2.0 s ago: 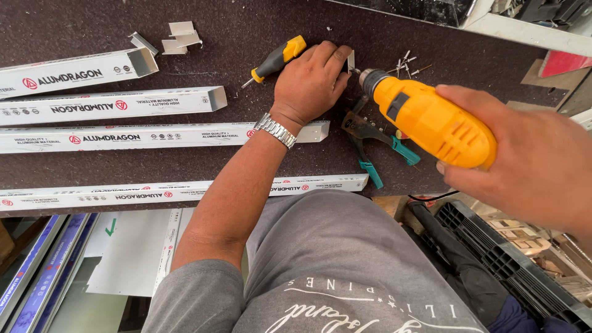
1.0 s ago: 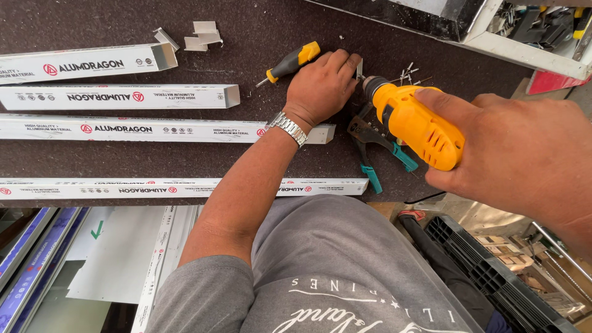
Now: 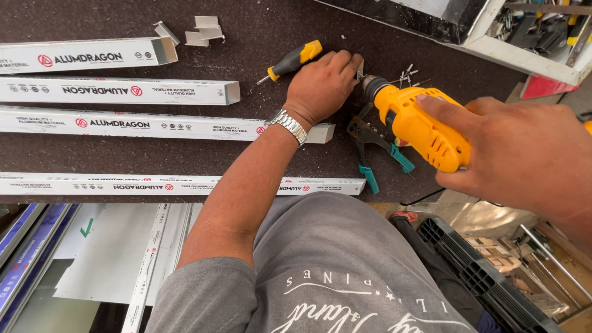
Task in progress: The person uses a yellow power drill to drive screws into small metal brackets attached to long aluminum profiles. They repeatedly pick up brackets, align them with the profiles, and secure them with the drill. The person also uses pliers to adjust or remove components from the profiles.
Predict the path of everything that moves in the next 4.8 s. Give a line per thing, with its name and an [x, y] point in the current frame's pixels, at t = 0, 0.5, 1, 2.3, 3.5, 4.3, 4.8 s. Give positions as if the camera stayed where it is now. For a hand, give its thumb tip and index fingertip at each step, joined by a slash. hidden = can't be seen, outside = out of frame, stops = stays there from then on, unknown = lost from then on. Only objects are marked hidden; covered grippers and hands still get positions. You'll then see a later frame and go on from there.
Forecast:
yellow power drill: [418, 123] [431, 129] [432, 120] [424, 103] [418, 101] [468, 128] [451, 148]
small metal angle bracket: [360, 69] [360, 72] [359, 72] [357, 68] [361, 65] [364, 58] [366, 53]
left hand: [354, 81]/[358, 55] [354, 78]/[359, 55] [354, 79]/[358, 56] [351, 74]/[354, 51] [355, 74]/[359, 48] [382, 71]/[392, 45] [363, 61]/[367, 50]
right hand: [444, 174]/[427, 99] [461, 186]/[450, 104] [455, 170]/[448, 88] [447, 151]/[438, 67] [451, 161]/[417, 86] [426, 160]/[424, 97] unknown

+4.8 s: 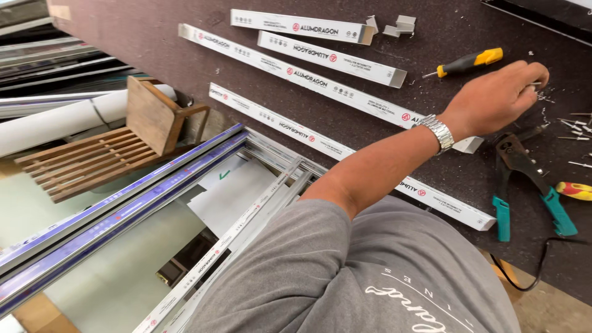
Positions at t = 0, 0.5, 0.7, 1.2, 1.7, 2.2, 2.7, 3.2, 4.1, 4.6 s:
small metal angle bracket: [536, 85] [440, 147] [411, 155] [396, 138] [401, 144] [452, 166] [485, 173] [506, 185] [489, 196] [485, 177]
long white aluminum profile: [310, 80] [310, 80] [310, 80] [310, 80] [310, 80] [310, 80] [310, 80] [310, 80] [310, 80] [340, 104]
long white aluminum profile: [333, 149] [333, 149] [333, 149] [333, 149] [333, 149] [333, 149] [320, 133] [323, 135] [330, 147] [326, 145]
left hand: [529, 92]/[540, 82] [435, 151]/[449, 142] [410, 156]/[420, 149] [394, 141]/[402, 138] [399, 149]/[408, 142] [447, 168]/[454, 152] [352, 145]/[363, 129] [366, 156]/[367, 142] [349, 165]/[363, 142] [375, 130]/[400, 115]

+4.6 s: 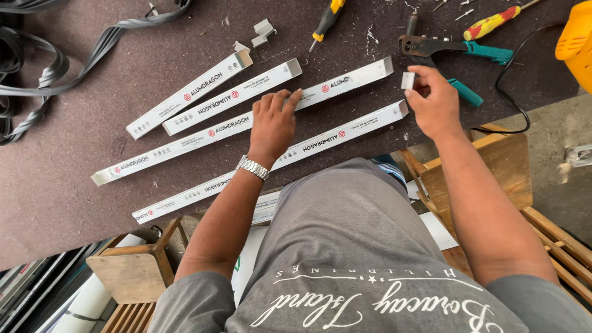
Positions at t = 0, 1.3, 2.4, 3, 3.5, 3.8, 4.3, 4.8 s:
small metal angle bracket: [408, 80] [381, 75] [375, 80] [377, 82] [377, 83] [377, 83] [374, 83] [372, 76]
long white aluminum profile: [248, 120] [254, 115] [248, 118] [252, 117] [253, 116] [252, 115] [250, 115] [232, 116]
left hand: [293, 117]/[298, 91] [366, 99]/[381, 79] [366, 100]/[376, 85] [365, 101]/[379, 86] [365, 102]/[380, 85] [363, 103]/[379, 86] [361, 99]/[375, 84] [360, 91]/[374, 79]
right hand: [407, 92]/[410, 70] [386, 86]/[383, 61] [384, 88]/[380, 69] [386, 93]/[385, 71] [386, 91]/[385, 71] [384, 90]/[385, 70] [559, 88]/[585, 58] unknown

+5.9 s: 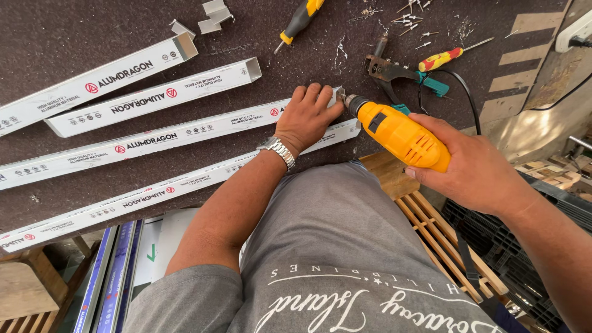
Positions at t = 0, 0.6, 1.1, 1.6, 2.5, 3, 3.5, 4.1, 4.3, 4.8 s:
yellow power drill: [401, 134] [395, 126] [387, 122] [459, 134] outside stops
long white aluminum profile: [162, 140] [166, 137] [165, 133] [163, 135] [355, 207] [415, 222] [424, 214] [414, 218] [409, 218] [395, 212]
teal-handled rivet pliers: [464, 103] [464, 103] [464, 103] [464, 103] [464, 103] [464, 103] [464, 103] [464, 103] [464, 103] [387, 88]
red and yellow screwdriver: [449, 56] [449, 56] [449, 56] [449, 56] [449, 56] [449, 56] [449, 56] [449, 56] [449, 56] [468, 57]
small silver blind rivet: hidden hidden hidden hidden hidden [435, 30] [498, 111] [490, 115] [468, 110] [459, 99]
left hand: [328, 109]/[337, 101] [327, 110]/[337, 100] [330, 109]/[336, 104] [324, 107]/[337, 99] [418, 105]/[415, 96] [451, 125]/[459, 113] [468, 113]/[466, 99] [461, 116]/[460, 103] [454, 115]/[456, 104] [431, 107]/[434, 91]
right hand: [405, 172]/[416, 115] [401, 163]/[410, 103] [397, 160]/[400, 97] [467, 185]/[480, 109] [441, 89]/[447, 80] [420, 58]/[425, 53] [504, 111]/[513, 106] [488, 118]/[499, 114] [469, 118]/[481, 112] [376, 118]/[393, 74]

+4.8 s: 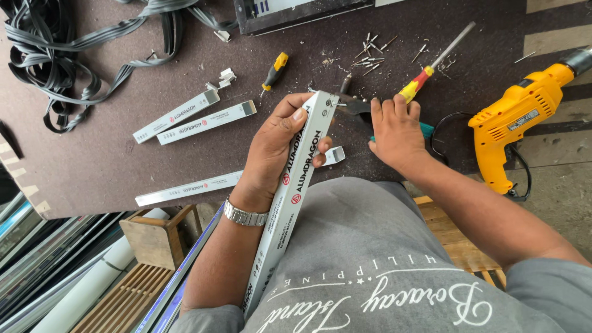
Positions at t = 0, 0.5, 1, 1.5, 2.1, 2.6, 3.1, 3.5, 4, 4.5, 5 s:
long white aluminum profile: [290, 199] [283, 200] [291, 198] [292, 199] [295, 206] [286, 199] [282, 195] [275, 193] [273, 191] [274, 194] [272, 206]
teal-handled rivet pliers: [375, 115] [417, 109] [411, 134] [410, 132] [392, 140] [382, 123] [381, 117] [373, 121] [367, 114] [372, 107] [371, 122]
red and yellow screwdriver: [426, 74] [378, 74] stops
small silver blind rivet: [339, 105] [326, 106] [340, 107] [344, 107] hidden hidden hidden hidden hidden hidden hidden
left hand: [300, 110]/[319, 101] [290, 110]/[307, 100] [305, 110]/[322, 103] [311, 111]/[328, 105] [319, 116]/[337, 110] [306, 106]/[322, 97] [299, 106]/[317, 100] [287, 104]/[303, 98] [282, 103]/[297, 97] [288, 104]/[304, 97] [290, 112]/[306, 105]
right hand: [371, 144]/[377, 102] [425, 138]/[424, 101] [406, 154]/[409, 135] [405, 155]/[409, 137] [375, 158]/[378, 141] [364, 147]/[373, 130] [355, 138]/[369, 131] [359, 137]/[365, 103] [352, 132]/[364, 113] [347, 130]/[357, 112] [358, 145]/[358, 130]

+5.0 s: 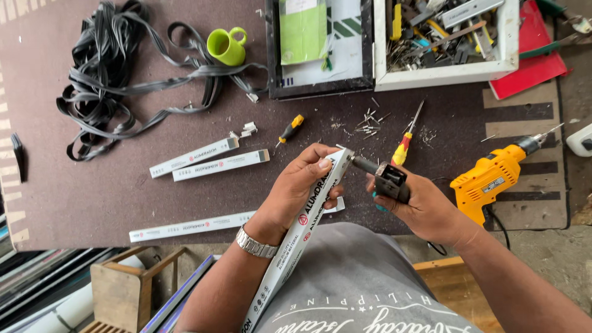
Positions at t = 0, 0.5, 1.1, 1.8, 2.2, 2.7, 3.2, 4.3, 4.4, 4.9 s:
yellow power drill: [487, 178] [487, 178] [487, 178] [487, 178] [487, 178] [487, 178] [487, 178] [516, 189] [526, 183] [514, 212]
small metal angle bracket: hidden hidden hidden [377, 196] [374, 189] [379, 197] [381, 196] [341, 171] [338, 168] [334, 172]
long white aluminum profile: [296, 236] [298, 238] [302, 240] [272, 210] [263, 208] [261, 204] [259, 199] [250, 204] [251, 204] [234, 209]
teal-handled rivet pliers: [390, 183] [397, 189] [398, 191] [405, 191] [392, 194] stops
left hand: [328, 161]/[340, 158] [335, 163]/[346, 162] [337, 167]/[347, 167] [357, 217]/[374, 207] [351, 210]/[371, 199] [356, 217]/[371, 207] [359, 213]/[372, 195] [334, 186]/[338, 161] [332, 183]/[335, 161] [327, 183]/[332, 164]
right hand: [376, 201]/[377, 188] [382, 203]/[391, 189] [375, 211]/[387, 206] [373, 199]/[382, 171] [383, 218]/[378, 173] [383, 217]/[376, 183] [384, 214]/[379, 185] [474, 212]/[543, 181] [484, 209]/[558, 186] [485, 253]/[523, 204]

